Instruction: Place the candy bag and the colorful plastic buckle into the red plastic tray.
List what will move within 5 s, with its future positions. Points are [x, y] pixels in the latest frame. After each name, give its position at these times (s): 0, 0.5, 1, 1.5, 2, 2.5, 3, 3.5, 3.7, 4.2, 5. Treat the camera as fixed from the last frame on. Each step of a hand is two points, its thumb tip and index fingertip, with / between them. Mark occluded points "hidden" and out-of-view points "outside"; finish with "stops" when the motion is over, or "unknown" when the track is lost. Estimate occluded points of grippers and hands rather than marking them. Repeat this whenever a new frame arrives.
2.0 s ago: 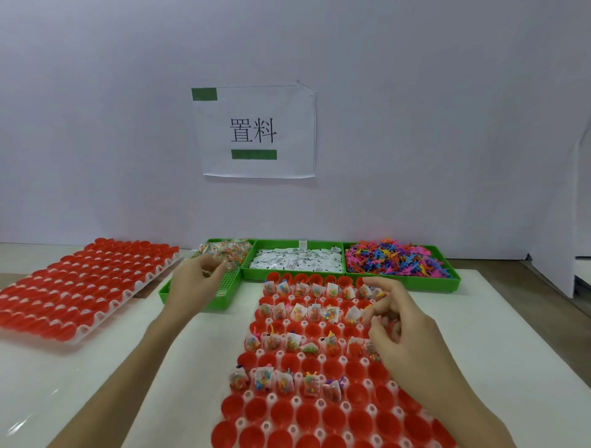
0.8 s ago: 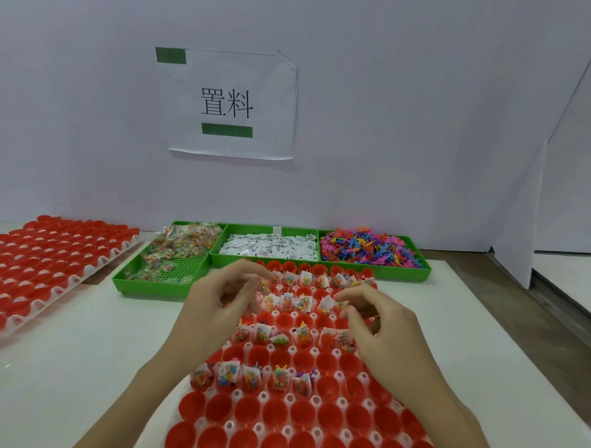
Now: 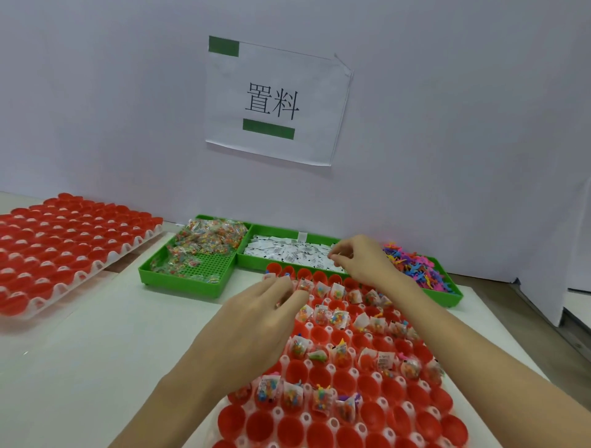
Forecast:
clear candy bag: hidden hidden hidden hidden [355, 339] [347, 337] [327, 317] [310, 310] stops
small white paper packet: hidden [323, 261] [332, 248] [388, 315] [361, 329] [351, 333] [333, 314] [314, 306] [313, 305] [312, 307] [313, 310]
left hand: [285, 319]/[301, 304] [279, 308]/[294, 305] [300, 307]/[303, 284] [270, 312]/[307, 297] [356, 348]/[350, 330] [346, 344]/[348, 330] [331, 326]/[328, 317] [314, 315]/[315, 309] [313, 315]/[312, 306] [314, 317]/[312, 312] [314, 321]/[314, 316]
right hand: [333, 257]/[330, 257] [317, 267]/[323, 261] [329, 247]/[336, 247] [376, 317]/[380, 315] [362, 340]/[355, 337] [358, 344]/[344, 335] [387, 318]/[376, 308] [385, 274]/[383, 272] [379, 277]/[379, 273] [391, 270]/[386, 270] [388, 270]/[389, 269]

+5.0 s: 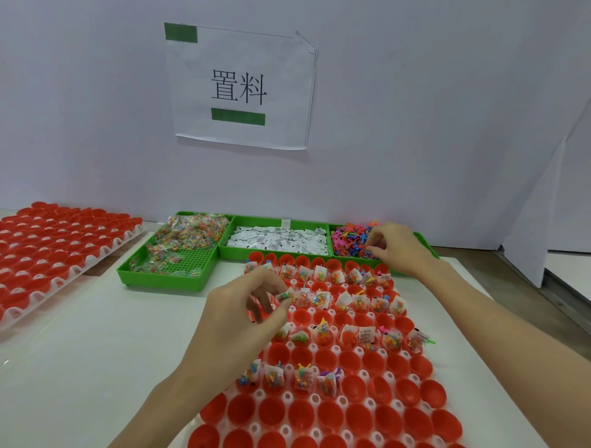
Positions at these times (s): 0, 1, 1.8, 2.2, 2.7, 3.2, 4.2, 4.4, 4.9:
clear candy bag: [284, 296] [327, 332] [357, 321] [395, 301] [361, 349] [356, 360] [354, 382] [354, 388] [355, 389]
small white paper packet: [287, 293] [325, 325] [357, 315] [395, 296] [362, 345] [359, 357] [355, 376] [356, 381] hidden
left hand: [289, 303]/[287, 298] [329, 338]/[320, 315] [332, 327]/[333, 293] [289, 285]/[290, 277] [357, 361]/[361, 332] [358, 369]/[360, 355] [353, 391]/[358, 378] [352, 390]/[356, 382] [349, 389]/[353, 388]
right hand: [370, 249]/[371, 248] [338, 331]/[334, 320] [363, 327]/[361, 314] [403, 303]/[398, 290] [368, 357]/[365, 349] [363, 369]/[357, 360] [362, 383]/[355, 381] [364, 386]/[357, 387] [360, 382]/[361, 376]

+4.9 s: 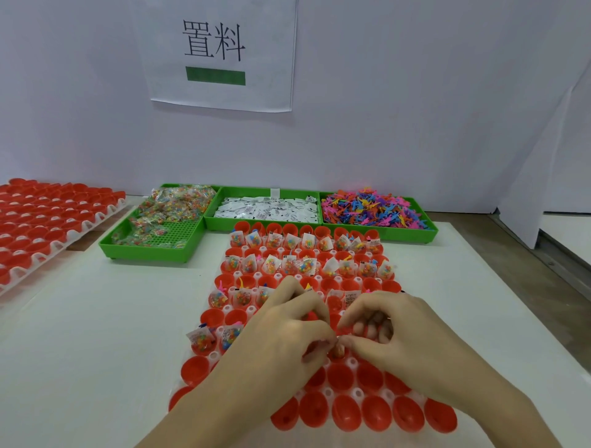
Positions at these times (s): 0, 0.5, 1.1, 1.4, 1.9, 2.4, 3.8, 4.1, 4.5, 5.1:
left hand: [332, 350]/[335, 349] [339, 354]/[329, 347] [331, 315]/[322, 315] [224, 225]/[225, 229] [170, 226]/[196, 197] [176, 214]/[180, 223] [194, 254]/[204, 222] [196, 257]/[210, 224] [199, 258]/[212, 229] [203, 257]/[214, 231]
right hand: [342, 342]/[342, 337] [332, 335]/[316, 328] [351, 298]/[345, 308] [357, 287]/[350, 297] [355, 287]/[350, 300] [356, 285]/[352, 302] [298, 210]/[300, 210] [298, 220]/[305, 218] [314, 211]/[309, 216] [305, 205]/[312, 212]

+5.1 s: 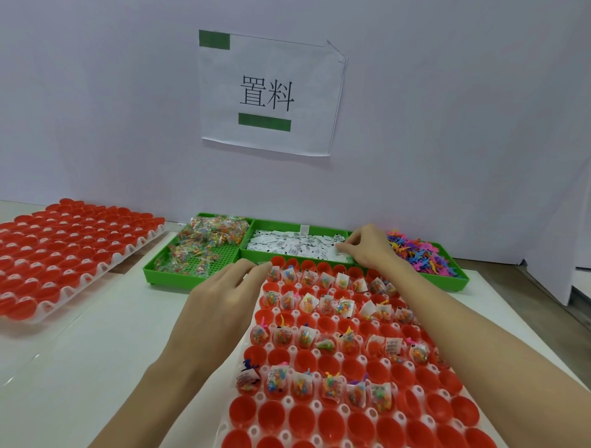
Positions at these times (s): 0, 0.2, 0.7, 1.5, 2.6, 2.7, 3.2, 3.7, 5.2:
clear candy bag: hidden hidden hidden [338, 318] [345, 324] [342, 323] [319, 316] [315, 315] [420, 345]
small white paper packet: hidden [345, 245] [350, 246] [335, 322] [343, 334] [340, 329] [321, 314] [316, 313] [411, 352]
left hand: [248, 291]/[263, 267] [249, 292]/[263, 267] [258, 285]/[268, 258] [329, 315]/[330, 307] [341, 336]/[338, 313] [336, 333]/[337, 320] [316, 326]/[312, 321] [312, 324]/[309, 320] [403, 342]/[411, 334]
right hand: [338, 244]/[344, 252] [344, 243]/[345, 246] [352, 245]/[352, 245] [343, 312]/[338, 308] [345, 323]/[339, 317] [344, 308]/[342, 303] [380, 258]/[375, 255] [383, 249]/[380, 252] [420, 343]/[419, 339]

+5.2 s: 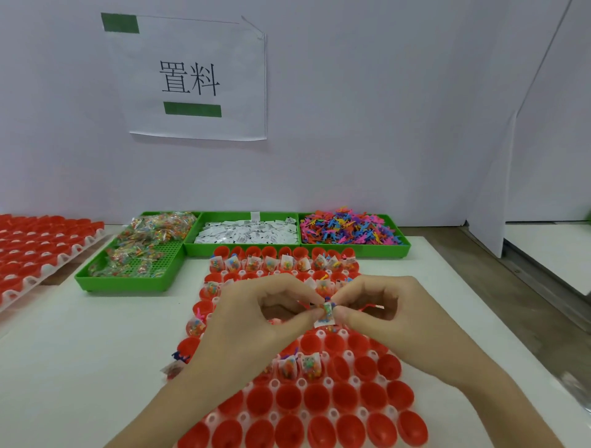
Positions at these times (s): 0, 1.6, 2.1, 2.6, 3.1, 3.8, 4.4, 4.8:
clear candy bag: [325, 313] hidden [339, 365] stops
dark purple plastic buckle: [329, 302] hidden [342, 356] stops
clear candy bag: hidden hidden hidden hidden hidden hidden [135, 242] [211, 266]
left hand: [318, 313]/[321, 304] [333, 373]/[343, 372] [340, 378]/[343, 357] [349, 368]/[348, 347] [285, 291]/[290, 287] [144, 256]/[150, 254] [134, 245]/[138, 242] [217, 259]/[216, 254]
right hand: [335, 311]/[331, 308] [351, 362]/[340, 359] [346, 366]/[346, 362] [348, 330]/[347, 340] [359, 301]/[352, 318] [351, 296]/[344, 314] [348, 296]/[346, 319] [350, 294]/[345, 313]

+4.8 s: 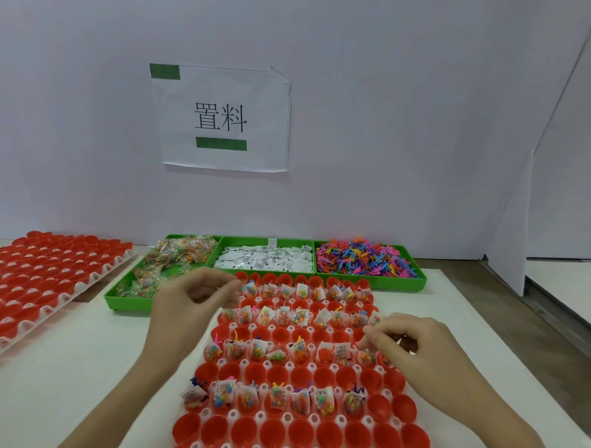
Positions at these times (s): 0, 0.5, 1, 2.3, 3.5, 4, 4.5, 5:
clear candy bag: [233, 294] hidden hidden hidden [288, 359] [292, 357] [255, 326] [242, 317]
small white paper packet: hidden hidden hidden [320, 266] [293, 355] [296, 355] [257, 322] [244, 314]
left hand: [238, 288]/[237, 283] [229, 307]/[239, 294] [216, 312]/[229, 295] [206, 325]/[225, 293] [281, 353]/[288, 305] [286, 360]/[288, 347] [255, 326]/[264, 316] [246, 317]/[253, 307]
right hand: [366, 329]/[360, 349] [325, 290]/[316, 288] [294, 270]/[309, 262] [314, 257]/[313, 260] [298, 358]/[284, 356] [290, 370]/[289, 336] [330, 255]/[322, 256] [332, 270]/[333, 268]

